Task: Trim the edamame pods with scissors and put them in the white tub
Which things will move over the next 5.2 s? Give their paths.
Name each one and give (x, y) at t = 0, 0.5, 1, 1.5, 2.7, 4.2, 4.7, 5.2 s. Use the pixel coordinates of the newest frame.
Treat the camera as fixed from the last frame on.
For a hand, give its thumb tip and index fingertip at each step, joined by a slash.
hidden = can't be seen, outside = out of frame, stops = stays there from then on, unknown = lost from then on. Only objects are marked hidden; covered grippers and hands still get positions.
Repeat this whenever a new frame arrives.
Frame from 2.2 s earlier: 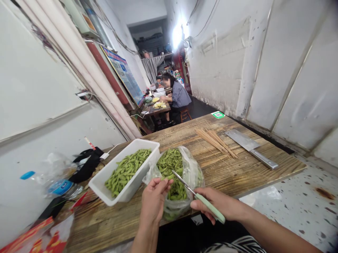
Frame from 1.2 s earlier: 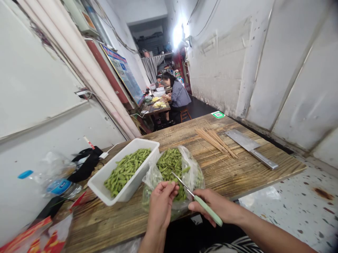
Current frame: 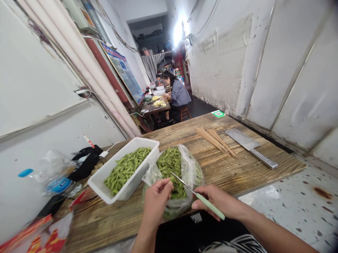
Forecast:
green edamame pod: hidden hidden (174, 174) (175, 179) (176, 181) hidden hidden hidden
green edamame pod: hidden hidden hidden hidden hidden (167, 179) (174, 180) (171, 176)
left hand: (170, 180)/(168, 178) (174, 175)/(173, 177) (176, 175)/(175, 173) (180, 179)/(178, 179) (177, 176)/(176, 180) (171, 180)/(166, 182) (177, 180)/(171, 184) (174, 178)/(167, 182)
right hand: (190, 206)/(198, 207) (191, 198)/(196, 198) (193, 203)/(196, 200) (191, 206)/(199, 208) (190, 208)/(196, 208) (192, 206)/(195, 209) (190, 205)/(194, 208) (190, 203)/(196, 207)

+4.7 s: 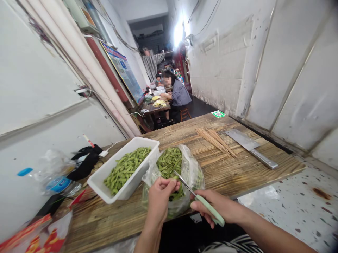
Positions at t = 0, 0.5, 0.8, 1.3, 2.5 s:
green-handled scissors: (198, 197) (198, 197) (199, 194) (199, 194) (193, 190)
green edamame pod: (175, 179) (172, 176) (167, 177) (170, 174) hidden
left hand: (177, 179)/(172, 184) (175, 177)/(168, 182) (173, 176)/(168, 176) (172, 176)/(170, 173) (167, 176)/(170, 177)
right hand: (190, 205)/(194, 208) (190, 203)/(196, 207) (191, 202)/(194, 203) (191, 207)/(196, 203) (184, 198)/(193, 198)

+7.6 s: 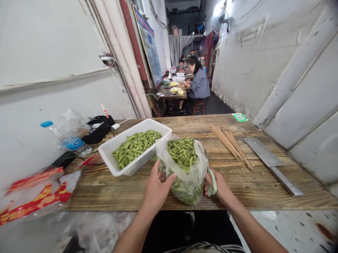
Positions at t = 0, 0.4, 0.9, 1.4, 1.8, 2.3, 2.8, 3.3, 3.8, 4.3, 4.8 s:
green-handled scissors: (210, 174) (210, 172) (215, 175) (222, 170) (212, 157) (199, 147) (222, 164) (219, 191) (214, 199) (210, 196) (205, 194)
clear plastic bag of edamame: (183, 167) (180, 165) (183, 155) (185, 161) (182, 163) (176, 164) (181, 169) stops
left hand: (174, 172)/(159, 159) (182, 194)/(160, 176) (178, 174)/(167, 155) (192, 183)/(190, 164) (191, 187)/(200, 177) (193, 190)/(197, 186) (183, 200)/(189, 190) (176, 188)/(173, 176) (188, 172)/(187, 174) (192, 173)/(187, 178) (193, 174)/(187, 178)
right hand: (199, 173)/(204, 175) (200, 172)/(204, 175) (207, 176)/(206, 176) (215, 165)/(215, 174) (200, 153)/(205, 161) (192, 155)/(196, 156) (211, 169)/(213, 165) (216, 204)/(208, 191) (209, 203)/(204, 201) (205, 205)/(201, 200) (195, 202)/(202, 202)

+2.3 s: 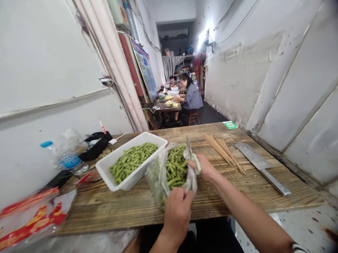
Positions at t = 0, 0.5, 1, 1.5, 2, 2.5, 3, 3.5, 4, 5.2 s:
green-handled scissors: (193, 156) (215, 171) (211, 196) (208, 205) (204, 202) (199, 201) (201, 198) (197, 201) (196, 200) (202, 197)
clear plastic bag of edamame: (172, 174) (177, 178) stops
green edamame pod: hidden hidden hidden (180, 181) (182, 180) (181, 183) (173, 177) (174, 179) (174, 180) hidden
left hand: (188, 198)/(193, 194) (179, 210)/(185, 198) (173, 198)/(170, 187) (183, 181)/(183, 183) (186, 181)/(183, 186) (187, 182)/(182, 187) (179, 175)/(174, 177) (178, 176)/(169, 182) (179, 178)/(171, 182) (184, 178)/(184, 180)
right hand: (187, 164)/(191, 165) (205, 176)/(207, 173) (209, 209)/(202, 198) (203, 208)/(200, 209) (199, 210)/(196, 207) (191, 209)/(197, 210) (194, 205)/(196, 206) (191, 209)/(190, 207) (190, 204)/(192, 207) (195, 206)/(194, 203)

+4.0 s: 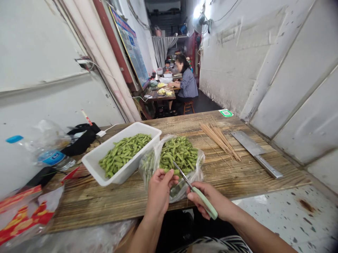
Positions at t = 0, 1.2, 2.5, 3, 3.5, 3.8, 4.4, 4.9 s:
green-handled scissors: (194, 189) (199, 186) (198, 185) (198, 182) (199, 184) (198, 184) (197, 187) (195, 189)
green edamame pod: hidden (176, 168) (154, 166) hidden hidden hidden hidden hidden
green edamame pod: hidden hidden hidden hidden (176, 163) (178, 166) (168, 163) (172, 165)
left hand: (175, 169)/(167, 173) (181, 169)/(181, 170) (158, 162)/(155, 163) (166, 157)/(170, 154) (178, 164)/(176, 167) (180, 168)/(177, 171) (177, 163)/(168, 167) (178, 164)/(169, 171)
right hand: (187, 194)/(189, 196) (193, 196)/(191, 192) (192, 189)/(191, 192) (192, 186)/(191, 188) (191, 187)/(189, 187) (192, 192)/(190, 189) (191, 193)/(188, 193) (189, 195)/(187, 195)

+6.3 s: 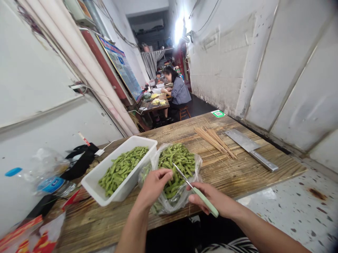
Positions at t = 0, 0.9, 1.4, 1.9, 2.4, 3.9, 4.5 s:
green-handled scissors: (194, 189) (194, 190) (192, 189) (192, 190) (197, 182) (192, 189) (191, 189)
green edamame pod: hidden hidden hidden hidden hidden (162, 169) (155, 170)
left hand: (174, 172)/(175, 178) (169, 170)/(170, 170) (173, 173)/(174, 177) (170, 176)/(172, 178) (155, 158)/(155, 161) (169, 168)/(163, 173) (157, 168)/(153, 171)
right hand: (188, 198)/(188, 196) (188, 200)/(186, 194) (185, 201)/(187, 197) (184, 201)/(190, 198) (190, 187)/(191, 189) (186, 194)/(185, 197) (184, 194)/(187, 197)

